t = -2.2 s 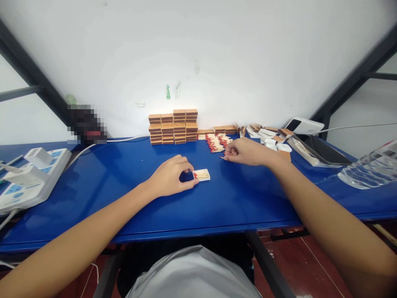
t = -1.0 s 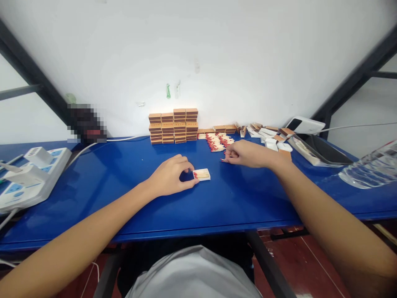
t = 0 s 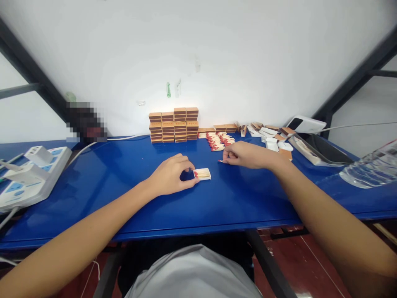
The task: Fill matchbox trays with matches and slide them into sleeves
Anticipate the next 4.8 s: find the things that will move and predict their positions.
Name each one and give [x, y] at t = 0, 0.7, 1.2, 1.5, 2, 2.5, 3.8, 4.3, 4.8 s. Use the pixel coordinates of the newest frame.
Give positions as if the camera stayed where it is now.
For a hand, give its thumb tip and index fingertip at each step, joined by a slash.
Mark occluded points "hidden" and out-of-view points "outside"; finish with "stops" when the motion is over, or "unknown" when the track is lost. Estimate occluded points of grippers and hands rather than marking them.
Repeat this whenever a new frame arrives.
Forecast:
red-tipped match: hidden hidden hidden [230, 155] [229, 156] [212, 162] hidden hidden hidden
right hand: [224, 161]/[230, 164] [228, 148]/[231, 151] [233, 157]/[239, 159] [233, 156]/[237, 158] [235, 157]/[237, 160] [217, 164]/[220, 165] [234, 157]/[237, 157] [241, 156]/[242, 158] [242, 160]/[243, 159]

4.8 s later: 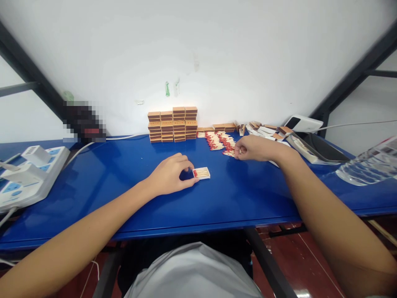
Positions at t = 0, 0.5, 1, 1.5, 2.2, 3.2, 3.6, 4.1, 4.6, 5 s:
small bunch of red-tipped matches: hidden hidden hidden hidden hidden [223, 155] [219, 163] [215, 160] [211, 159] [201, 171]
right hand: [241, 159]/[241, 158] [232, 156]/[232, 157] [222, 157]/[225, 160] [211, 163]/[213, 164] [236, 158]/[240, 158] [225, 157]/[228, 159] [217, 165]/[223, 162] [217, 162]/[222, 163] [216, 160]/[217, 161] [205, 171]/[207, 172]

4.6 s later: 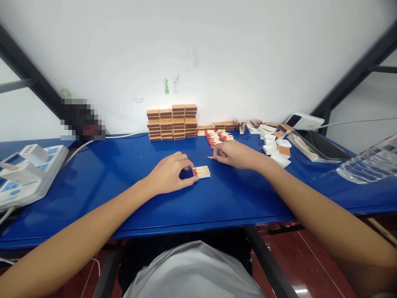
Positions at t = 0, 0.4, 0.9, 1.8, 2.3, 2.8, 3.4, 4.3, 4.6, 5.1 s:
small bunch of red-tipped matches: [211, 157] [200, 169] [201, 171] hidden hidden hidden hidden hidden hidden hidden
red-tipped match: hidden hidden hidden hidden hidden [230, 151] [227, 152] [201, 170] stops
right hand: [215, 158]/[216, 160] [205, 169]/[207, 171] [208, 171]/[210, 174] [240, 155]/[242, 156] [229, 151]/[235, 153] [230, 151]/[230, 152] [231, 153]/[235, 155] [205, 172]/[207, 172] [204, 171]/[209, 173] [208, 170]/[206, 173]

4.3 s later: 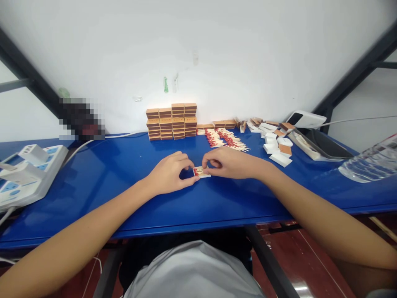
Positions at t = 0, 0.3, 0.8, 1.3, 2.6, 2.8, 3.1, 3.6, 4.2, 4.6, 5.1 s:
red-tipped match: hidden hidden hidden hidden [230, 148] [230, 148] [230, 148] [222, 149] [202, 170] hidden hidden
right hand: [206, 171]/[208, 172] [204, 171]/[209, 172] [208, 169]/[206, 173] [203, 173]/[204, 173] [232, 150]/[234, 150] [233, 149]/[234, 151] [233, 149]/[232, 150] [224, 152]/[227, 154] [208, 170]/[210, 172] [214, 155]/[215, 157] [221, 149]/[216, 149]

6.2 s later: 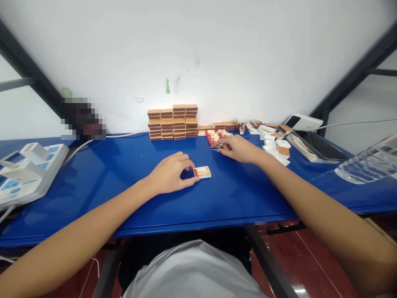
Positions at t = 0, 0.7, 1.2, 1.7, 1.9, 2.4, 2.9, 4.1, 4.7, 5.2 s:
red-tipped match: hidden hidden hidden hidden hidden [220, 149] [220, 149] [221, 150] [199, 167] hidden
right hand: [219, 151]/[213, 149] [210, 154]/[215, 156] [209, 159]/[210, 162] [222, 147]/[222, 148] [222, 146]/[222, 146] [221, 149]/[222, 150] [221, 148]/[222, 149] [222, 151]/[225, 152] [202, 167]/[206, 168] [221, 148]/[223, 149]

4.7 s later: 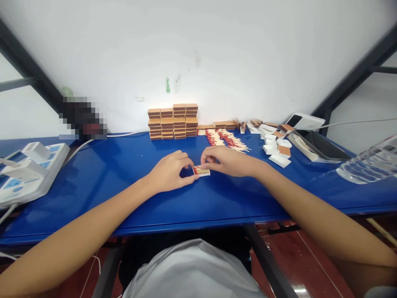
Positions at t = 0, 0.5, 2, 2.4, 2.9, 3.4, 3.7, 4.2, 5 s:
white matchbox tray: [201, 171] [201, 171] [201, 170] [199, 170] [200, 171] [200, 170] [199, 170] [198, 168] [191, 161]
brown matchbox sleeve: [237, 123] [237, 123] [237, 123] [237, 123] [237, 123] [237, 123] [237, 123] [236, 119] [205, 154]
red-tipped match: hidden hidden [206, 155] [199, 167] [199, 168] hidden hidden hidden hidden
left hand: [198, 177]/[193, 172] [198, 177]/[194, 171] [197, 175]/[193, 170] [197, 175]/[192, 171] [197, 176]/[192, 171] [196, 176]/[193, 171] [197, 176]/[192, 170] [195, 174]/[191, 168] [188, 166]/[185, 161]
right hand: [201, 166]/[206, 167] [221, 147]/[223, 149] [210, 154]/[212, 157] [204, 167]/[206, 168] [205, 166]/[197, 170] [214, 149]/[211, 152] [238, 121]/[241, 121] [236, 120]/[238, 120] [207, 150]/[219, 151]

